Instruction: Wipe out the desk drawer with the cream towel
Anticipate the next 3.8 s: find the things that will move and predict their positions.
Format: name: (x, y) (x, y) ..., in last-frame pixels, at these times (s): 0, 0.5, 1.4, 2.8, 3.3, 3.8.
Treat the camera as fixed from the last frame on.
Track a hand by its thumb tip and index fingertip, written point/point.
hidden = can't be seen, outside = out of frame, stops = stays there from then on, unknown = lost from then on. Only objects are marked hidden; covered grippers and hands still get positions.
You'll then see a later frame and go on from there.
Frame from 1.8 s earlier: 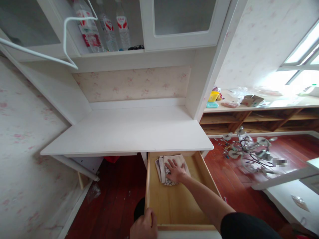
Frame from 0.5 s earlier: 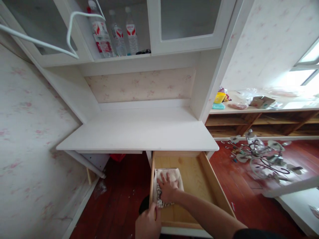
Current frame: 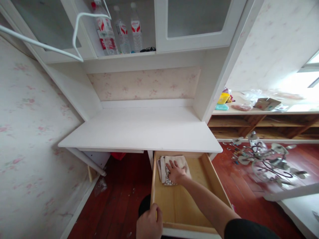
cream patterned towel: (173, 170) (192, 171) (193, 188) (188, 168) (192, 185) (199, 212)
right hand: (171, 176)/(166, 164) (193, 183)/(189, 167) (195, 187)/(191, 185) (189, 170)/(190, 173) unknown

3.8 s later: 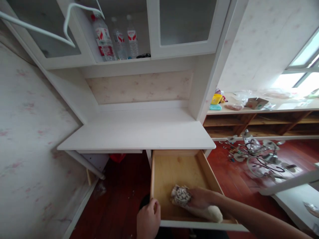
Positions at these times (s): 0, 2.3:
cream patterned towel: (194, 203) (198, 181)
right hand: (184, 202)/(182, 198) (201, 192)/(200, 191)

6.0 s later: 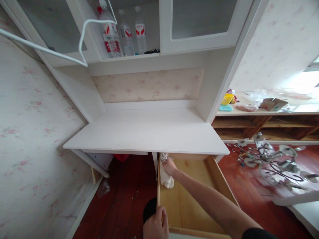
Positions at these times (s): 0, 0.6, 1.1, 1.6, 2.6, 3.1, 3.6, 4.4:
cream patterned towel: (166, 171) (173, 172) (198, 175) (193, 209) (158, 168) (164, 214) (231, 228) (230, 195)
left hand: (161, 212)/(164, 212) (160, 212)/(163, 210) (161, 212)/(164, 210) (162, 212)/(167, 216) (157, 212)/(161, 211) (155, 221)/(156, 217) (177, 210)/(179, 216) (174, 214)/(177, 218)
right hand: (162, 164)/(162, 161) (175, 178)/(167, 173) (209, 189)/(198, 177) (196, 208)/(190, 205) (161, 181)/(151, 171) (173, 237)/(167, 232) outside/(237, 236) (239, 212)/(219, 193)

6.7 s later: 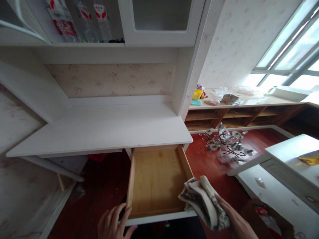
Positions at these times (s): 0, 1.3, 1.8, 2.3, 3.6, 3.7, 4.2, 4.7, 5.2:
cream patterned towel: (204, 202) (174, 162) (170, 156) (170, 154) (167, 155) (171, 153) (143, 151) (152, 157) (172, 150)
right hand: (223, 220)/(215, 204) (175, 158)/(174, 158) (169, 152)/(167, 151) (171, 150)/(171, 147) (165, 151)/(166, 147) (170, 151)/(171, 147) (145, 148)/(143, 146) (153, 154)/(154, 152) (174, 149)/(174, 145)

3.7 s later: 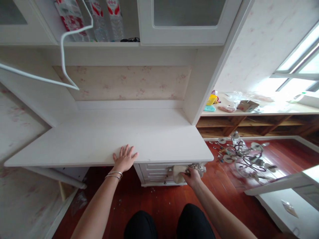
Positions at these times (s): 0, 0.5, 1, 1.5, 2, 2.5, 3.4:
cream patterned towel: (187, 172) (154, 169) (164, 174) (190, 170) (220, 214) (234, 230) (147, 139)
right hand: (186, 168)/(186, 163) (157, 166)/(155, 163) (165, 171)/(166, 168) (193, 170)/(192, 164) (225, 222)/(221, 208) (236, 236)/(230, 221) (156, 165)/(155, 162)

